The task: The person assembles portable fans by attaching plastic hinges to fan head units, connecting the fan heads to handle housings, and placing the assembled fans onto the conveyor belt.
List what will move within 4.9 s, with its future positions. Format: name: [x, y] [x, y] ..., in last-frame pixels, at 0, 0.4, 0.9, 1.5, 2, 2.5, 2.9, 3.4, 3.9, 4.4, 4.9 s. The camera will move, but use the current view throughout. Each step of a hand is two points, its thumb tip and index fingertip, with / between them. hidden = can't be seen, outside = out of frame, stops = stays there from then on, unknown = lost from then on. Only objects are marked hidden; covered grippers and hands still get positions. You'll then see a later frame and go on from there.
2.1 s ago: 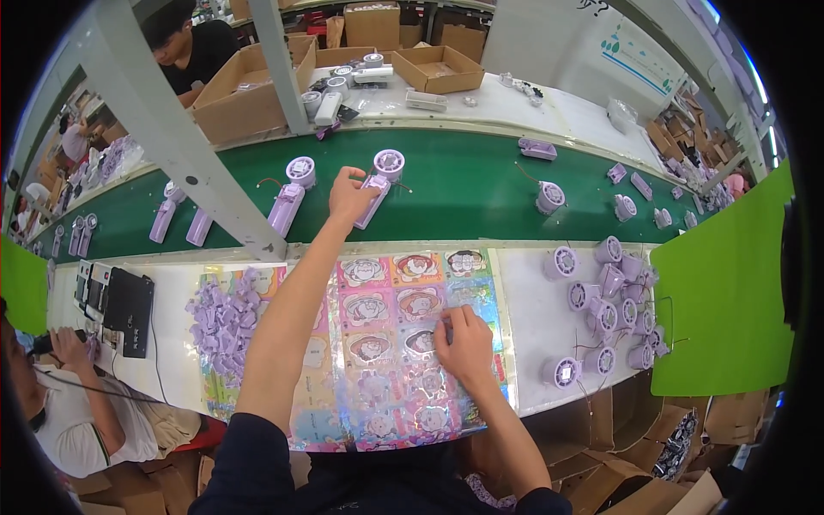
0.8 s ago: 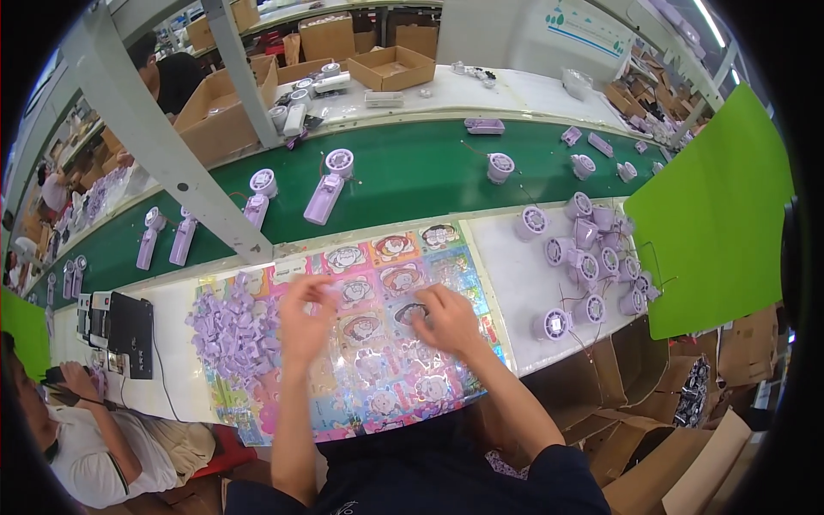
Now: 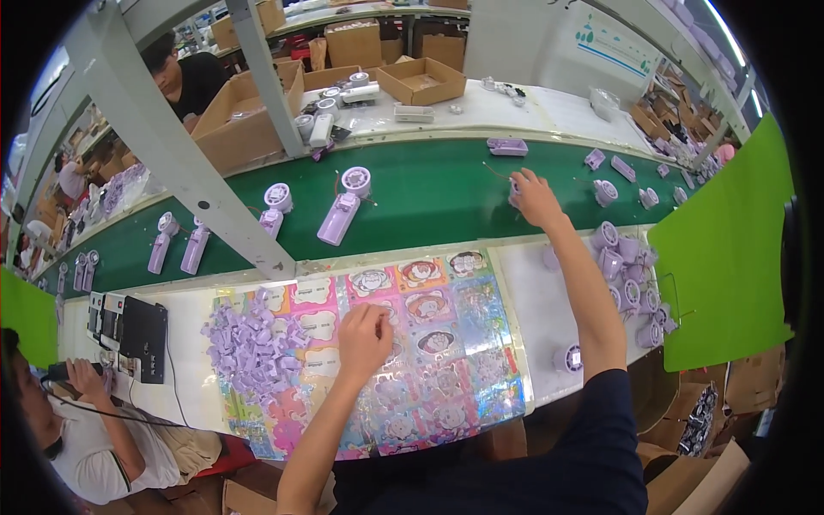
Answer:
purple fan head: [518, 193] [473, 218] [386, 368] [373, 379] [373, 379] [373, 379] [373, 399] [374, 394] [362, 349] [359, 341] [348, 352]
small purple hinge: hidden hidden [410, 328] [405, 346] [405, 356] [404, 357] [401, 363] [391, 366] [369, 328] [368, 336] [367, 327]
purple handle housing: [507, 147] [507, 147] [507, 147] [507, 147] [507, 147] [507, 147] [507, 147] [507, 147] [507, 147] [448, 153] [391, 319]
left hand: [383, 320]/[383, 317] [384, 323]/[383, 312] [402, 362]/[387, 330] [378, 383]/[382, 347] [381, 383]/[383, 349] [382, 384]/[383, 349] [392, 397]/[384, 364] [383, 369]/[380, 364] [352, 335]/[354, 338] [352, 339]/[355, 330] [347, 329]/[351, 327]
right hand: [512, 196]/[511, 177] [469, 220]/[474, 200] [400, 339]/[402, 322] [411, 359]/[393, 340] [409, 366]/[390, 347] [405, 360]/[393, 349] [404, 372]/[395, 354] [393, 376]/[387, 354] [442, 221]/[437, 202] [453, 174]/[459, 162] [431, 321]/[414, 308]

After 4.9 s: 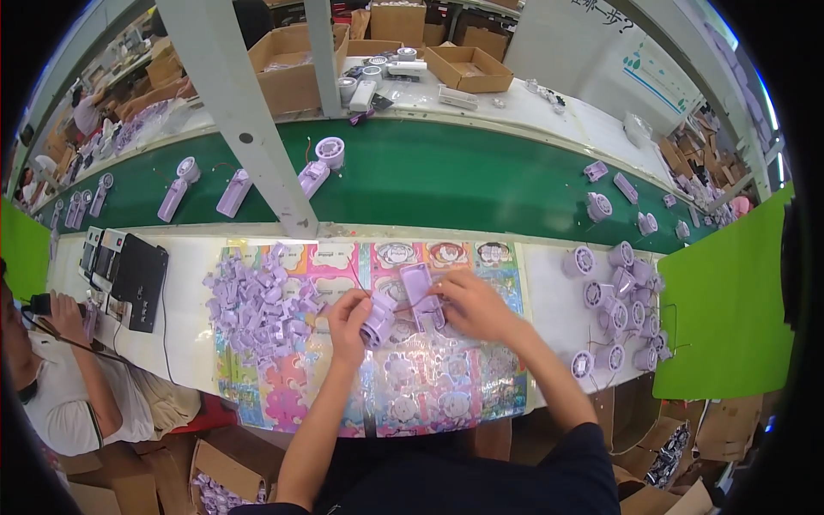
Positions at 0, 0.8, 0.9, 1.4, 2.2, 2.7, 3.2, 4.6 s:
purple fan head: [375, 324] [456, 356] [460, 358] [463, 353] [456, 343] [449, 226] [424, 163] [384, 165]
small purple hinge: [385, 301] [479, 348] [475, 348] [429, 345] [426, 339] [422, 233] [411, 179] [369, 185]
purple handle housing: [422, 296] [417, 299] [416, 317] [408, 341] [406, 336] [406, 240] [399, 198] [353, 207]
left hand: [364, 300]/[368, 299] [400, 312]/[429, 291] [401, 319]/[426, 297] [404, 363]/[417, 331] [418, 350]/[424, 325] [421, 249]/[418, 233] [410, 182]/[400, 182] [454, 231]/[460, 243]
right hand: [450, 305]/[436, 290] [438, 363]/[471, 335] [438, 364]/[471, 336] [448, 365]/[470, 341] [450, 358]/[462, 334] [471, 317]/[479, 306] [483, 235]/[492, 240] [435, 252]/[429, 257]

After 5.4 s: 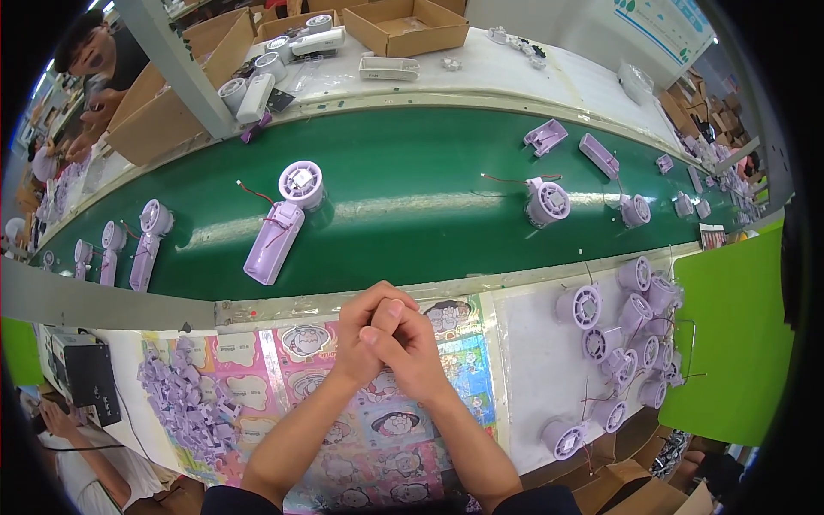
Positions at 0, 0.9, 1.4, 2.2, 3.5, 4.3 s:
purple fan head: [547, 202] [547, 202] [547, 202] [547, 202] [353, 423] [357, 437]
small purple hinge: hidden hidden hidden [556, 201] [428, 436] [386, 454]
left hand: [396, 299]/[406, 311] [417, 282]/[429, 284] [440, 299]/[434, 299] [446, 307]/[442, 305] [306, 424]/[361, 425] [329, 437]/[361, 436]
right hand: [367, 329]/[369, 336] [396, 302]/[407, 292] [266, 405]/[242, 387] [534, 191]/[544, 185] [432, 447]/[420, 429] [391, 444]/[394, 438]

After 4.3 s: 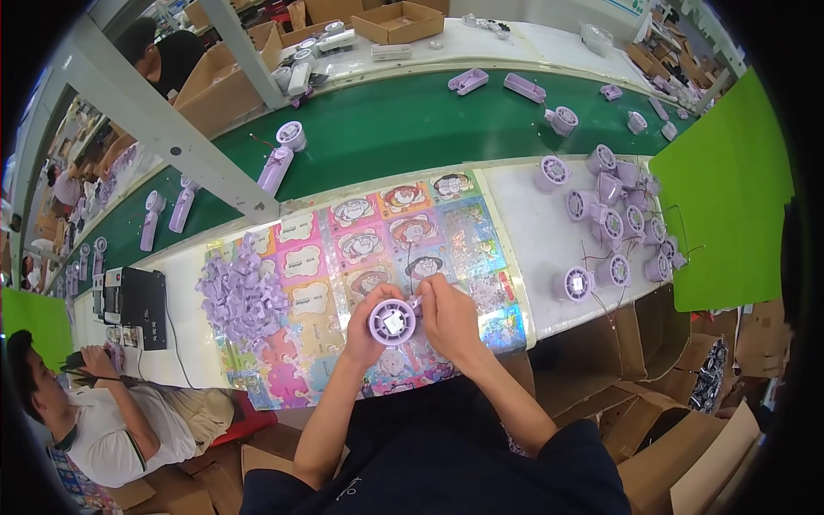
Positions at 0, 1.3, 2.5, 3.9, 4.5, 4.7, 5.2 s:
purple fan head: [393, 322] [389, 314] [336, 249] [393, 254] [480, 279] [462, 278] [464, 284]
small purple hinge: [417, 304] [404, 295] [340, 237] [393, 232] [460, 273] [435, 283] [435, 292]
purple handle housing: [524, 88] [524, 88] [498, 87] [421, 256] [418, 271] [411, 286] [414, 294]
left hand: [368, 291]/[395, 296] [390, 298]/[391, 294] [328, 243]/[327, 242] [369, 249]/[373, 235] [402, 288]/[411, 253] [408, 305]/[408, 272] [422, 314]/[422, 275]
right hand: [420, 289]/[423, 289] [403, 310]/[402, 287] [489, 102]/[492, 93] [410, 311]/[417, 259] [465, 295]/[489, 252] [452, 299]/[468, 251] [464, 300]/[458, 257]

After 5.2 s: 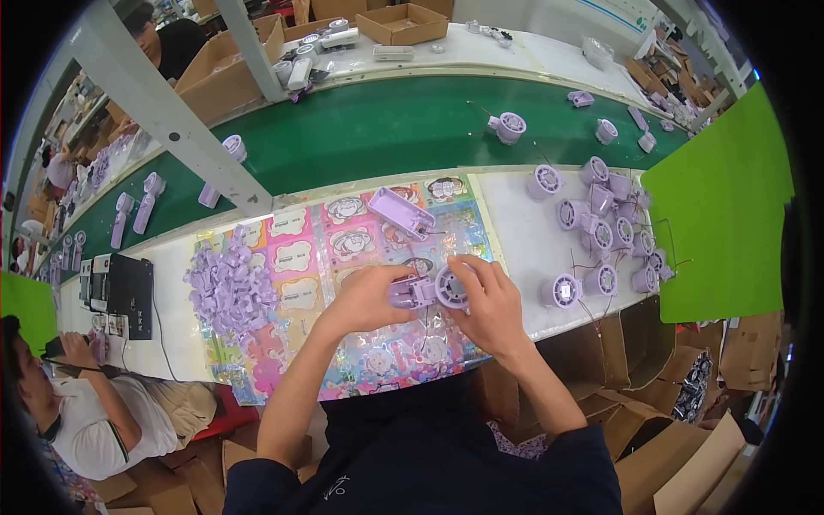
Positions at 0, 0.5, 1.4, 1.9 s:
purple fan head: [455, 286] [457, 282] [411, 191] [349, 118]
small purple hinge: [425, 292] [427, 285] [386, 207] [342, 135]
purple handle housing: [404, 294] [405, 287] [370, 217] [335, 155]
left hand: [411, 314]/[413, 275] [424, 302]/[419, 274] [385, 222]/[382, 207] [340, 139]/[329, 141]
right hand: [454, 302]/[450, 258] [458, 298]/[450, 255] [447, 249]/[455, 226] [445, 240]/[449, 235]

